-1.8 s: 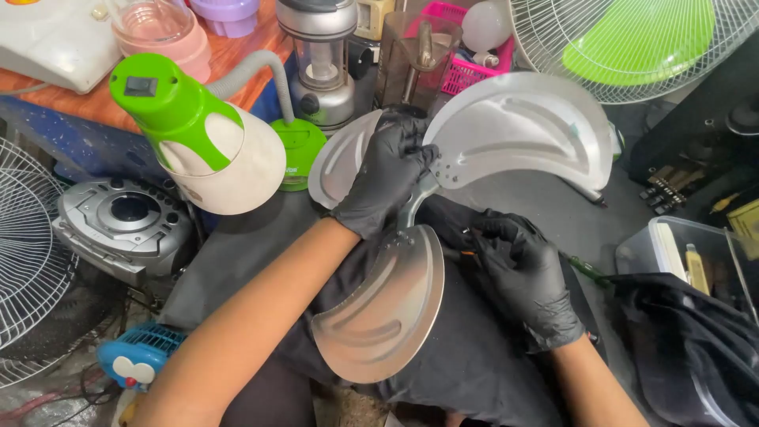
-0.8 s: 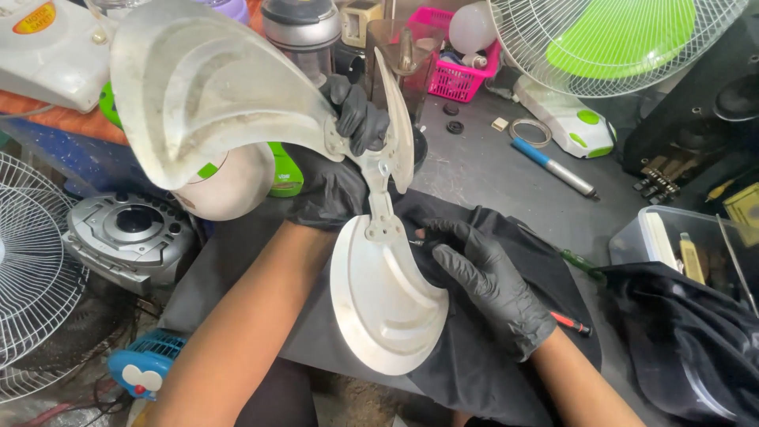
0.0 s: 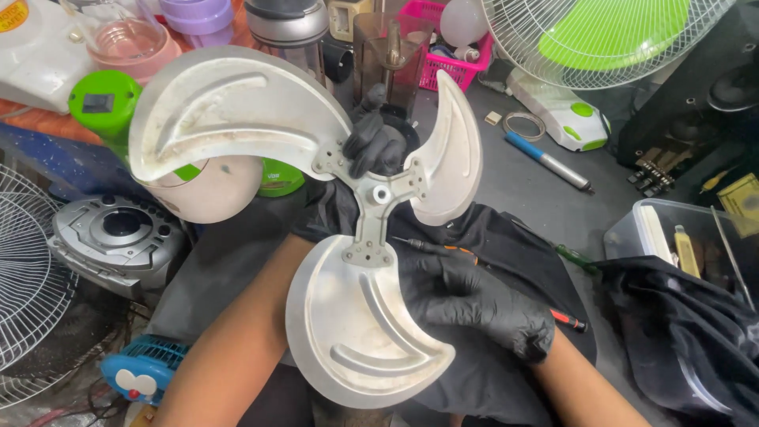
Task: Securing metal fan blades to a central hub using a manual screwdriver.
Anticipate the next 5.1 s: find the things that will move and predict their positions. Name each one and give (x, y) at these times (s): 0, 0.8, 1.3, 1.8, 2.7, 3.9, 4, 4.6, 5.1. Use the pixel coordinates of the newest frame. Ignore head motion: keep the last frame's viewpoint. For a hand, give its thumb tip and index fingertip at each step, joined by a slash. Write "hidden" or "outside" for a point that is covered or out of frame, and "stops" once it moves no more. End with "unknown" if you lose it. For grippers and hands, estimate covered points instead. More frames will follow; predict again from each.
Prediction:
three-blade metal fan propeller: (378, 196) (452, 177) (396, 177) (395, 176) (397, 175) (406, 185) (406, 186) (408, 166) (438, 199)
left hand: (407, 123)/(417, 139) (437, 166)/(443, 175) (387, 191)/(385, 187) (382, 194)/(373, 198) (397, 193)/(399, 190) (402, 170)/(410, 178) (402, 175)/(397, 168) (411, 165)/(416, 173) (440, 194)/(435, 214)
right hand: (401, 311)/(383, 271) (435, 274)/(449, 290) (435, 299)/(424, 305) (461, 248)/(445, 238) (436, 263)/(428, 243) (428, 230)/(434, 215) (432, 229)/(440, 215) (437, 244)/(448, 229) (452, 229)/(463, 216)

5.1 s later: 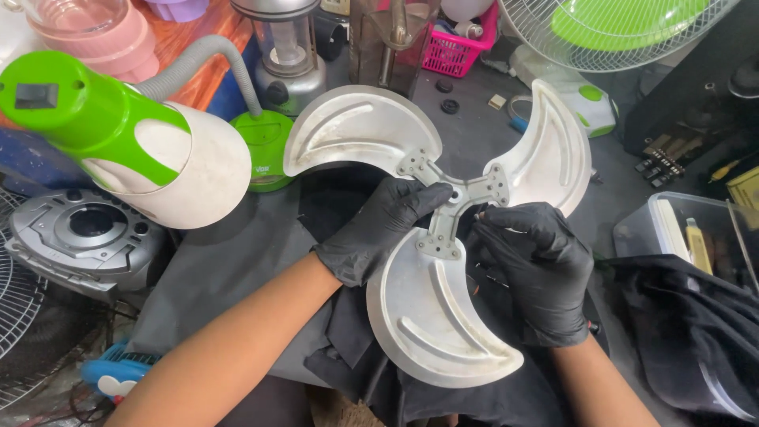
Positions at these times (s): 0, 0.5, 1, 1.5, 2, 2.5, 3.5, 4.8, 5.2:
three-blade metal fan propeller: (455, 195) (465, 208) (466, 208) (470, 210) (469, 211) (469, 210) (471, 214) (464, 206) (461, 204)
left hand: (458, 189)/(451, 211) (466, 206)/(460, 224) (459, 205)/(456, 221) (456, 210)/(452, 227) (455, 212)/(451, 229) (456, 211)/(453, 228) (463, 210)/(425, 234) (452, 210)/(450, 221) (477, 201)/(469, 218)
right hand: (472, 228)/(484, 214) (472, 222)/(483, 217) (476, 221)/(486, 214) (470, 228)/(483, 223) (472, 224)/(482, 219) (474, 229)/(484, 226) (475, 237)/(494, 246) (467, 225)/(476, 220) (454, 220)/(472, 219)

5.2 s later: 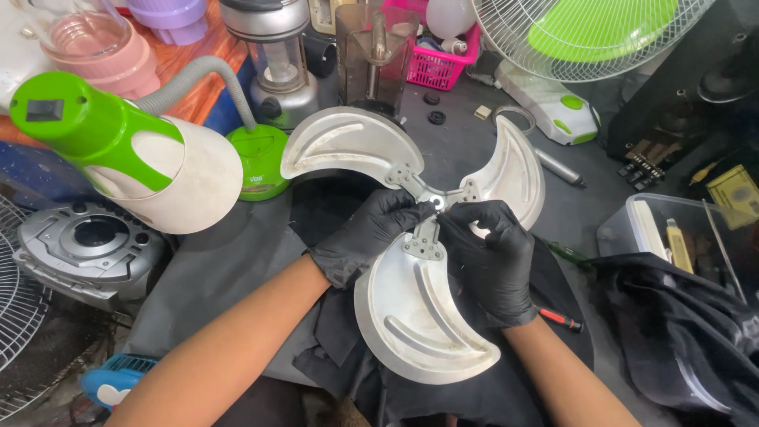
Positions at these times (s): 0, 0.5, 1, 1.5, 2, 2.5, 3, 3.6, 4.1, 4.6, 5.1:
left hand: (451, 200)/(445, 216) (432, 205)/(426, 218) (433, 197)/(424, 215) (436, 198)/(426, 217) (439, 200)/(426, 220) (439, 205)/(429, 221) (438, 209)/(429, 223) (439, 209)/(430, 226) (441, 211)/(435, 227) (439, 210)/(434, 225) (431, 213)/(437, 216)
right hand: (431, 218)/(448, 217) (439, 210)/(450, 208) (440, 207)/(450, 209) (433, 211)/(445, 216) (442, 216)/(453, 214) (436, 224)/(447, 217) (445, 222)/(454, 220) (443, 220)/(455, 219) (430, 228)/(446, 223) (443, 220)/(461, 207) (505, 205)/(502, 194)

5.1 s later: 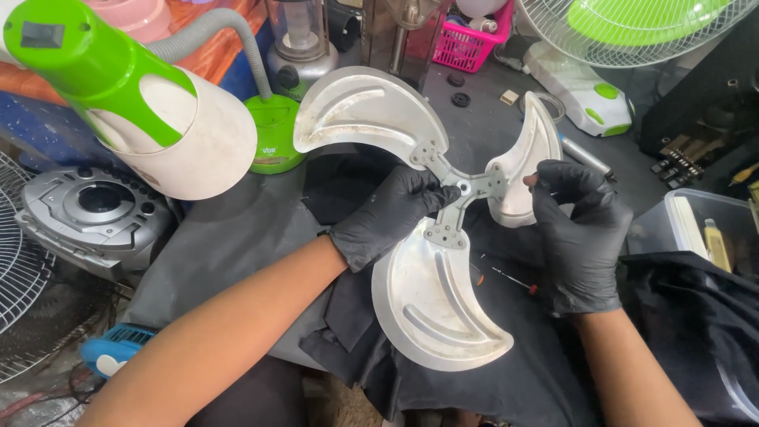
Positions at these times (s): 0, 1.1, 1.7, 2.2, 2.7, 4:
left hand: (458, 192)/(464, 197) (468, 194)/(467, 204) (462, 194)/(460, 205) (463, 195)/(462, 205) (464, 195)/(463, 205) (465, 197)/(457, 211)
right hand: (540, 189)/(537, 176) (502, 229)/(482, 187) (505, 214)/(495, 191) (483, 202)/(489, 200) (483, 211)/(494, 203) (474, 208)/(490, 199)

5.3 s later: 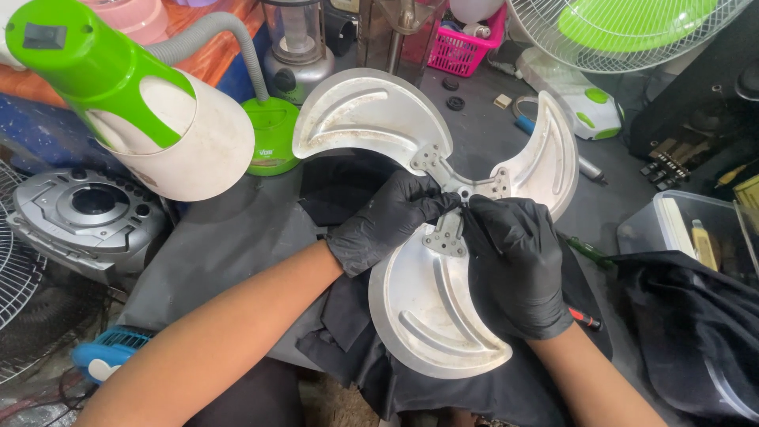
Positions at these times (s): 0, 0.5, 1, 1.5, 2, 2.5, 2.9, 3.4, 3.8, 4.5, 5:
three-blade metal fan propeller: (464, 193) (463, 192) (464, 195) (465, 196) (464, 196) (461, 193) (460, 190) (438, 176) (419, 157) (411, 146) (417, 147)
left hand: (452, 200)/(452, 210) (453, 198)/(453, 209) (458, 196)/(456, 208) (454, 202)/(453, 212) (453, 200)/(450, 214) (463, 187)/(460, 208) (450, 180)/(453, 195) (428, 168)/(423, 178) (411, 139)/(401, 152) (401, 131)/(394, 135) (406, 141)/(405, 141)
right hand: (472, 210)/(478, 198) (475, 208)/(484, 197) (473, 208)/(484, 201) (459, 217)/(474, 207) (461, 217)/(466, 209) (474, 215)/(471, 209) (470, 239)/(457, 219) (487, 232)/(481, 228) (464, 242)/(450, 225) (457, 215)/(432, 186) (461, 230)/(466, 215)

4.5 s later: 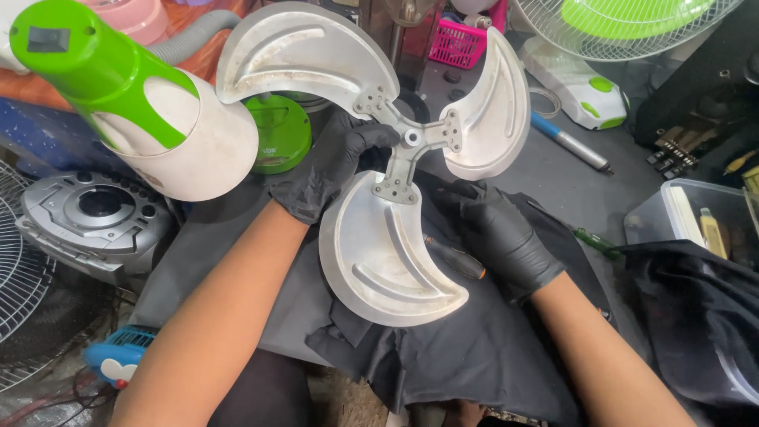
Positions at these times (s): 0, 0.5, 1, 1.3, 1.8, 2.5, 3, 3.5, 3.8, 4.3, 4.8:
three-blade metal fan propeller: (412, 139) (418, 140) (456, 172) (462, 181) (465, 185) (466, 187) stops
left hand: (401, 124)/(395, 128) (406, 134)/(406, 134) (448, 160)/(446, 162) (451, 176)/(453, 177) (452, 175)/(457, 174) (450, 180)/(457, 183) (451, 179)/(456, 188) (452, 180)/(455, 191) (451, 181)/(454, 192) (452, 179)/(454, 190) (484, 187)/(480, 195)
right hand: (460, 207)/(434, 178) (464, 222)/(469, 207) (479, 190)/(490, 184) (470, 192)/(479, 186) (468, 205)/(477, 197) (470, 203)/(485, 192) (472, 204)/(482, 197) (472, 209)/(483, 194) stops

